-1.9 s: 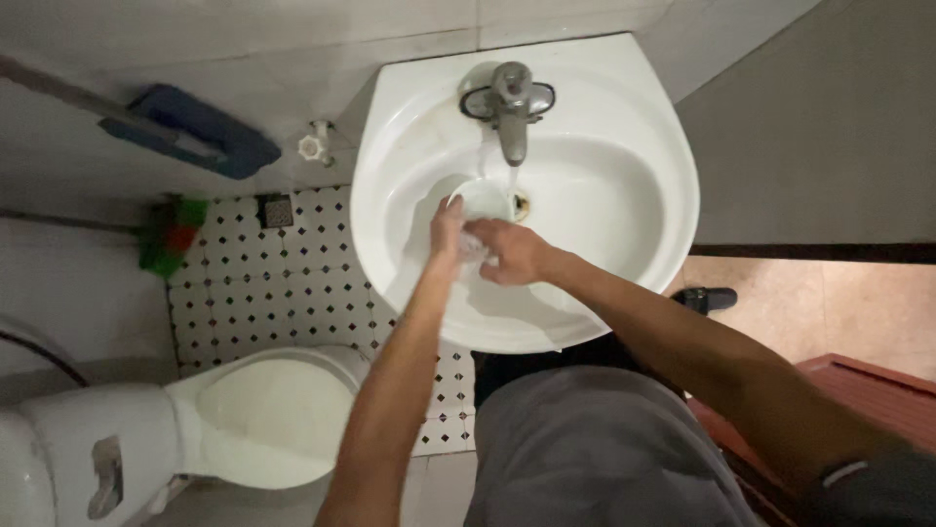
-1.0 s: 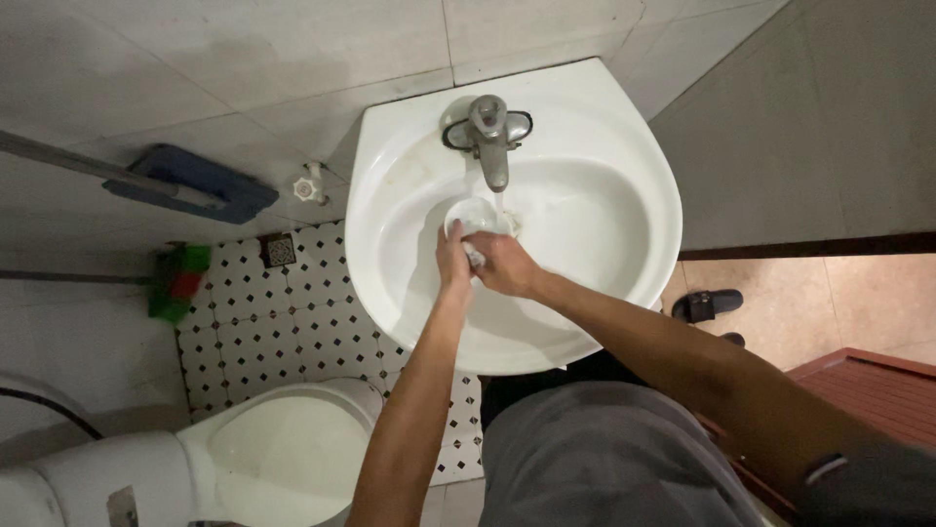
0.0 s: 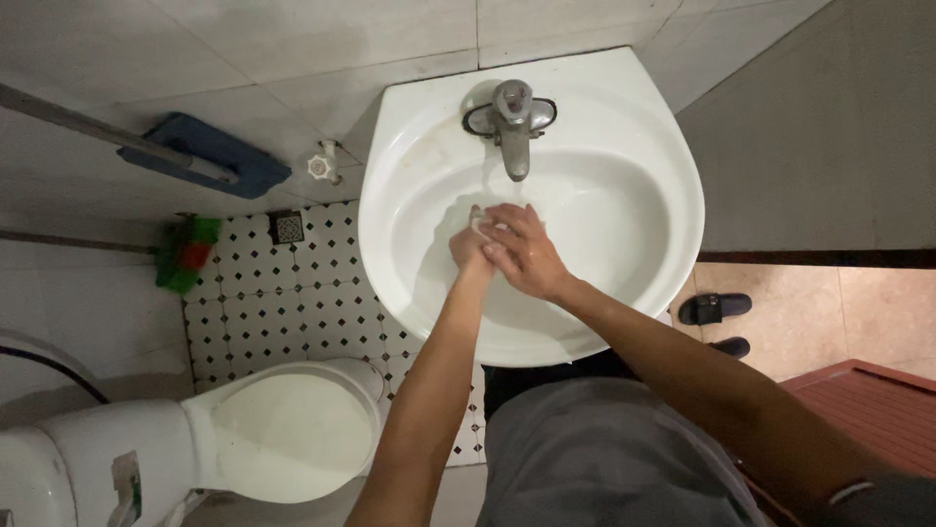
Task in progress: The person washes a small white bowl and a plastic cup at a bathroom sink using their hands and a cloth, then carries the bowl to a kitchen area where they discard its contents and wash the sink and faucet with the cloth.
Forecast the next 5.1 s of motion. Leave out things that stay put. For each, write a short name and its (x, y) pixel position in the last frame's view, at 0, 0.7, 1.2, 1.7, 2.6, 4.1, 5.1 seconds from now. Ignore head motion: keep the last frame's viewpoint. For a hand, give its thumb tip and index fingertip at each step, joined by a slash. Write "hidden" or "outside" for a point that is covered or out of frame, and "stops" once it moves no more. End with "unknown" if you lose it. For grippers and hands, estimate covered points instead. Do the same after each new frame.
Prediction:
small white bowl: (488, 224) (518, 213) (500, 218) (557, 211) (489, 55) (430, 260) (362, 267)
grey-white cloth: (544, 250) (540, 247) (533, 257) (520, 251) (520, 251) (483, 225) (371, 210)
left hand: (475, 213)/(481, 212) (518, 205)/(505, 223) (510, 236)/(506, 227) (462, 220)/(461, 207) (412, 174)/(386, 148) (399, 259)/(396, 254) (328, 277)/(330, 271)
right hand: (503, 239)/(497, 218) (539, 210)/(546, 206) (525, 227)/(523, 203) (582, 216)/(576, 207) (503, 80)/outside (475, 200)/(468, 201) (392, 222)/(377, 211)

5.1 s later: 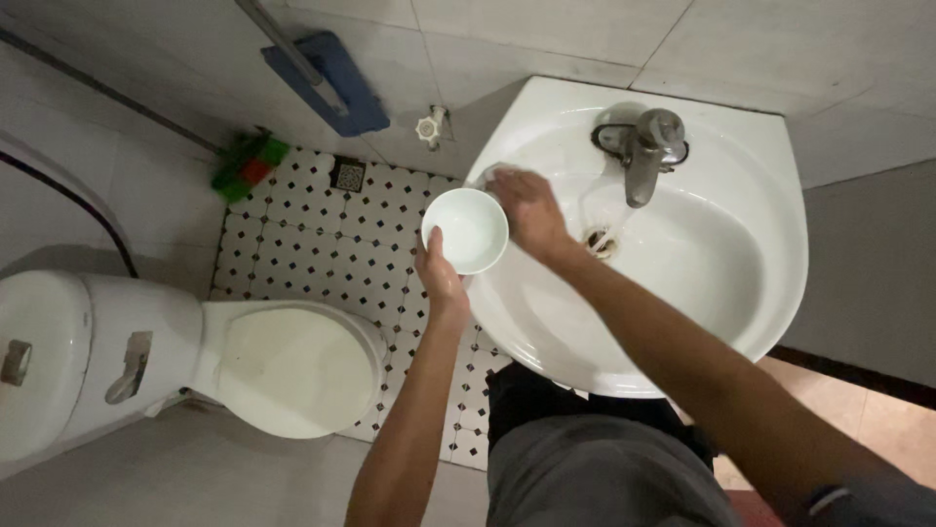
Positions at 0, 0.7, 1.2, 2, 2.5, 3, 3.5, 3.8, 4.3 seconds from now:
small white bowl: (465, 230) (484, 229) (509, 238) (632, 227) (627, 235) (627, 249) (601, 228) (581, 220) (583, 217)
grey-white cloth: (500, 179) (587, 160) (601, 170) (670, 287) (658, 290) (668, 286) (627, 260) (623, 266) (674, 276)
left hand: (435, 228)/(430, 223) (455, 225)/(453, 216) (480, 230)/(477, 221) (611, 219)/(609, 215) (606, 246)/(605, 213) (609, 233)/(610, 216) (586, 237)/(579, 205) (555, 247)/(582, 192) (555, 237)/(579, 186)
right hand: (507, 197)/(498, 182) (583, 206)/(592, 153) (597, 212)/(605, 165) (693, 272)/(688, 262) (653, 259)/(651, 258) (652, 259)/(660, 256) (632, 218)/(607, 221) (605, 230)/(614, 231) (685, 217)/(687, 204)

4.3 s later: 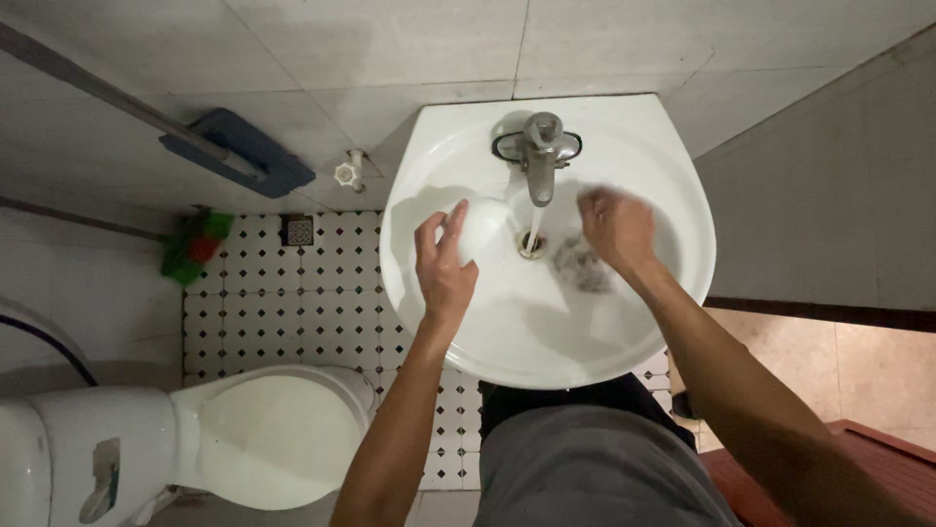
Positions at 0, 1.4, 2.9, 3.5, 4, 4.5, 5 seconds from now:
small white bowl: (480, 231) (507, 264) (483, 260) (484, 245) (546, 245) (559, 223) (559, 231)
grey-white cloth: (582, 265) (595, 202) (580, 253) (576, 248) (546, 144) (541, 134) (559, 139)
left hand: (463, 255)/(464, 204) (489, 279)/(491, 234) (464, 270)/(463, 228) (463, 268)/(472, 219) (520, 243)/(531, 183) (536, 225)/(541, 165) (532, 233)/(546, 162)
right hand: (576, 209)/(577, 196) (587, 193)/(594, 188) (577, 221)/(568, 227) (578, 189)/(571, 223) (540, 148)/(545, 130) (539, 139)/(546, 126) (549, 130)/(560, 128)

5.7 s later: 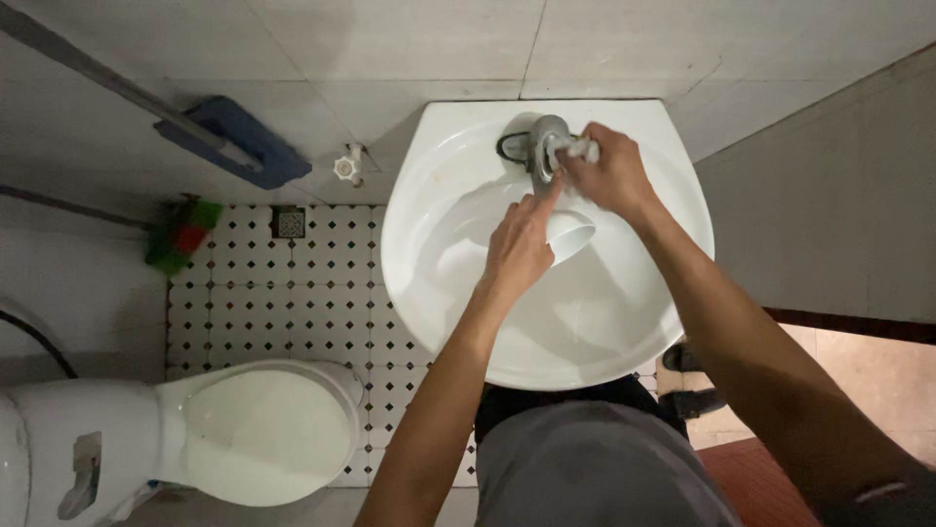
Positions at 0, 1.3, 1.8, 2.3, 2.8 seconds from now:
small white bowl: (566, 234) (548, 243) (480, 167) stops
grey-white cloth: (576, 149) (602, 139) (606, 155) (606, 163) hidden
left hand: (535, 239)/(557, 171) (516, 232)/(511, 190) (462, 187)/(463, 183) (463, 188)/(454, 176) (499, 173)/(494, 159)
right hand: (561, 151)/(582, 153) (591, 131)/(594, 115) (611, 141)/(607, 130) (618, 138)/(598, 135) (664, 137)/(614, 129)

